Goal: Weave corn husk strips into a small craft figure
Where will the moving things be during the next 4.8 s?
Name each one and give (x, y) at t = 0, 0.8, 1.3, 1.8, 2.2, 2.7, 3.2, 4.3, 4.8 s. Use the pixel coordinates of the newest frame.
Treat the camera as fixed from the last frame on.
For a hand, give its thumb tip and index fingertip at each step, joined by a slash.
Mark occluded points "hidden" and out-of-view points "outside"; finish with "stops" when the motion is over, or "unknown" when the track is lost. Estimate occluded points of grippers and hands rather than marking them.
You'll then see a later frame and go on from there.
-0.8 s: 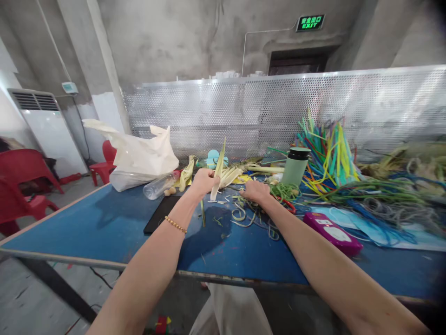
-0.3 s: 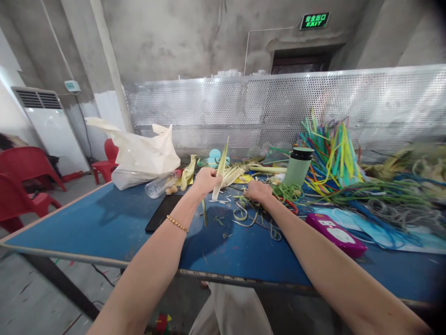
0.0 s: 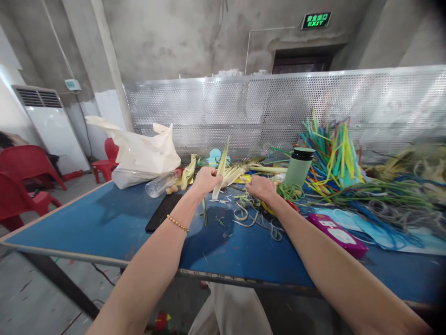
wide pale corn husk leaf: (221, 171) (218, 167) (220, 168) (221, 169) (223, 170) (221, 172) (213, 181) (208, 204) (208, 204)
small woven corn husk figure: (248, 181) (241, 173) (246, 164) (268, 150) (256, 170) (252, 174) (246, 189) (244, 190) (232, 175)
left hand: (221, 179)/(218, 182) (219, 177)/(214, 180) (220, 177)/(217, 181) (220, 179)/(217, 182) (220, 179)/(215, 182) (221, 179)/(215, 183) (218, 189)/(217, 186) (224, 188)/(225, 192) (231, 175)/(230, 183)
right hand: (248, 186)/(251, 187) (235, 181)/(240, 180) (243, 168)/(252, 162) (267, 157)/(272, 151) (260, 173)/(260, 170) (255, 178)/(255, 179) (246, 193)/(250, 190) (248, 196)/(249, 194) (234, 178)/(237, 183)

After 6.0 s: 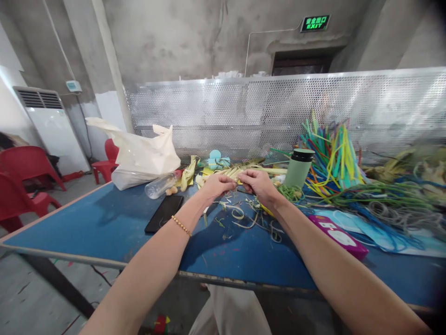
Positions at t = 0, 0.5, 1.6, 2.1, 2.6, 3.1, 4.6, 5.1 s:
left hand: (238, 186)/(236, 187) (237, 185)/(234, 186) (234, 183)/(232, 184) (235, 184)/(233, 185) (234, 180)/(231, 182) (234, 183)/(233, 185) (234, 185)/(227, 187) (234, 191)/(231, 192)
right hand: (236, 175)/(243, 182) (240, 168)/(239, 177) (234, 180)/(235, 183) (235, 180)/(236, 183) (234, 181)/(238, 185) (235, 180)/(239, 184) (233, 188)/(238, 192) (233, 183)/(234, 185)

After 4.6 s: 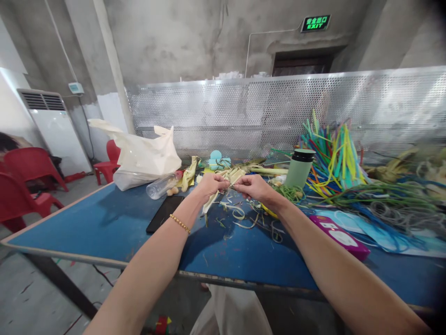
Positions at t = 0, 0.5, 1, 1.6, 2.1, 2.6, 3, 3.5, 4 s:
small woven corn husk figure: (229, 183) (233, 183) (234, 182) (233, 178) (234, 182) (232, 181) (233, 182) (219, 181) (218, 181)
left hand: (235, 185)/(227, 187) (234, 191)/(232, 192) (235, 190)/(233, 189) (232, 187)/(229, 186) (234, 190)/(232, 190) (235, 188)/(231, 188) (233, 185)/(232, 187) (221, 179)/(222, 178) (221, 178)/(222, 177)
right hand: (233, 189)/(238, 192) (234, 183)/(235, 185) (236, 183)/(238, 185) (236, 174)/(237, 178) (234, 183)/(240, 189) (232, 184)/(235, 188) (235, 182)/(239, 187) (251, 186)/(254, 190) (246, 186)/(247, 189)

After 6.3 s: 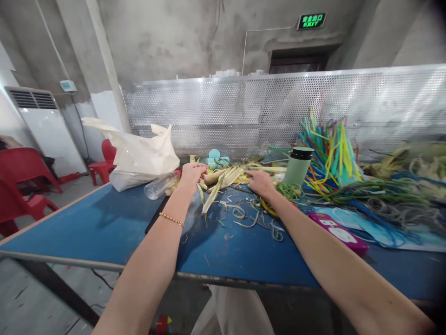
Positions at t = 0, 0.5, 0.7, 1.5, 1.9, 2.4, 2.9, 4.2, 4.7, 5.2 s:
wide pale corn husk leaf: (213, 192) (215, 188) (212, 190) (228, 177) (231, 171) (230, 171) (231, 172) stops
left hand: (208, 170)/(209, 169) (217, 192)/(213, 191) (217, 185)/(214, 188) (229, 177)/(226, 180) (229, 184)/(227, 185) (227, 177)/(225, 181) (230, 177)/(226, 180) (232, 180)/(227, 184) stops
right hand: (251, 177)/(246, 173) (257, 167)/(250, 165) (246, 174)/(238, 173) (229, 178)/(234, 184) (231, 173)/(236, 178) (232, 174)/(235, 178) (231, 175)/(233, 179) (230, 182)/(228, 181) stops

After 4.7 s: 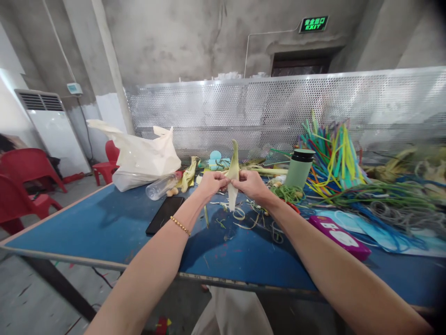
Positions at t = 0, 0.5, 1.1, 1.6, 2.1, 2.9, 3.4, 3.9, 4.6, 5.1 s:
wide pale corn husk leaf: (233, 175) (233, 175) (233, 173) (236, 171) (245, 168) (240, 167) (233, 173) (229, 176) stops
thin corn husk strip: hidden hidden hidden hidden (223, 173) (214, 191) (210, 208) stops
left hand: (230, 181)/(227, 185) (230, 181)/(227, 184) (229, 179)/(226, 180) (235, 177)/(230, 180) (225, 160)/(233, 167) (222, 186)/(224, 183) (225, 176)/(221, 179) (228, 180)/(225, 184) (232, 185)/(225, 187) (232, 183)/(224, 186)
right hand: (231, 182)/(228, 181) (231, 182)/(228, 181) (231, 177)/(232, 183) (239, 173)/(238, 179) (254, 176)/(251, 180) (239, 171)/(241, 177) (233, 177)/(236, 182) (227, 179)/(231, 182) (231, 184)/(235, 187) (230, 184)/(235, 186)

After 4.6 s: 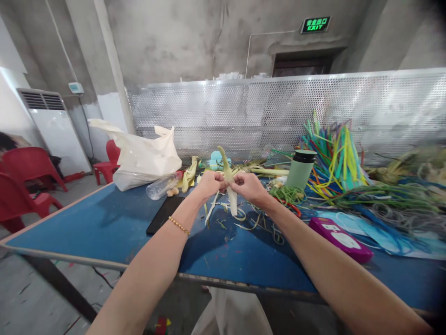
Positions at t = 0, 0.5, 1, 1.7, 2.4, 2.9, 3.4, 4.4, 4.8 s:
wide pale corn husk leaf: (229, 180) (229, 179) (230, 176) (238, 172) (263, 170) (250, 172) (236, 176) (232, 178) (232, 179)
narrow green-tipped corn husk strip: hidden hidden hidden hidden (222, 151) (217, 195) (219, 207) stops
left hand: (233, 186)/(226, 187) (233, 184)/(225, 187) (234, 180)/(227, 183) (236, 178)/(231, 178) (223, 161)/(232, 164) (224, 187)/(224, 190) (239, 179)/(234, 183) (232, 184)/(230, 186) (232, 184)/(231, 185)
right hand: (232, 185)/(236, 188) (231, 185)/(236, 187) (232, 181)/(234, 184) (242, 173)/(241, 178) (263, 176)/(259, 179) (247, 170)/(243, 173) (233, 174)/(239, 177) (235, 184)/(237, 186) (233, 183)/(237, 187)

